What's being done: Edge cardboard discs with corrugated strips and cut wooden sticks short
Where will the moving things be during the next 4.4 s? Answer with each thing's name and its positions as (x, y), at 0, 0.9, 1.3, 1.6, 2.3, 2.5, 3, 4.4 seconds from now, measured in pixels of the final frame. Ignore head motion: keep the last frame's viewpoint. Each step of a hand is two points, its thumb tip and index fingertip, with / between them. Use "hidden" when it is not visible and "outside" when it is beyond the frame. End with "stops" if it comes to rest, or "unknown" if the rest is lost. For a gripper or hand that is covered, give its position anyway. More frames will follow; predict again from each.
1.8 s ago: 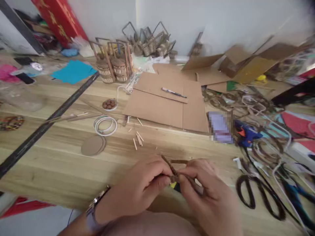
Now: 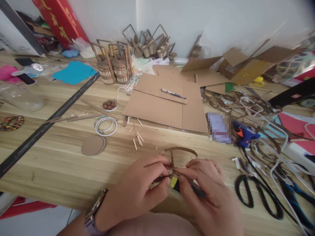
peeled corrugated cardboard strip: (173, 170) (171, 167) (174, 179) (171, 171) (170, 165) (172, 168) (172, 168) (167, 165)
left hand: (167, 179)/(171, 184) (167, 178)/(172, 183) (169, 179)/(174, 191) (166, 177)/(170, 187) (169, 173)/(171, 179) (171, 177)/(174, 185) (166, 176)/(172, 185) (161, 168)/(167, 182)
right hand: (183, 175)/(177, 175) (177, 176)/(171, 172) (182, 177)/(173, 183) (176, 175)/(169, 171) (177, 170)/(170, 167) (179, 173)/(174, 173) (179, 174)/(171, 168) (184, 164)/(180, 165)

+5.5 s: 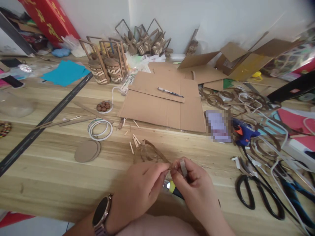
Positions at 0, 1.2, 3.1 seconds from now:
peeled corrugated cardboard strip: (154, 157) (162, 156) (139, 150)
left hand: (163, 172)/(171, 169) (163, 167)/(170, 167) (118, 161)/(117, 172)
right hand: (172, 170)/(174, 179) (171, 164)/(166, 164) (213, 70)/(209, 76)

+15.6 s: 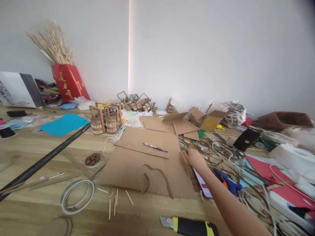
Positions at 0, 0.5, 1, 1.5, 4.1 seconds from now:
long cardboard strip: (183, 157) (184, 148) (191, 154) (179, 201) hidden
right hand: (181, 154)/(183, 151) (177, 137)/(179, 135) (187, 152)/(186, 153) (177, 203)/(177, 201) outside

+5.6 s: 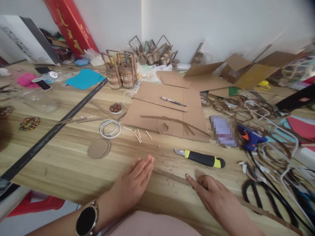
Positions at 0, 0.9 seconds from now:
left hand: (147, 179)/(154, 168) (150, 186)/(151, 175)

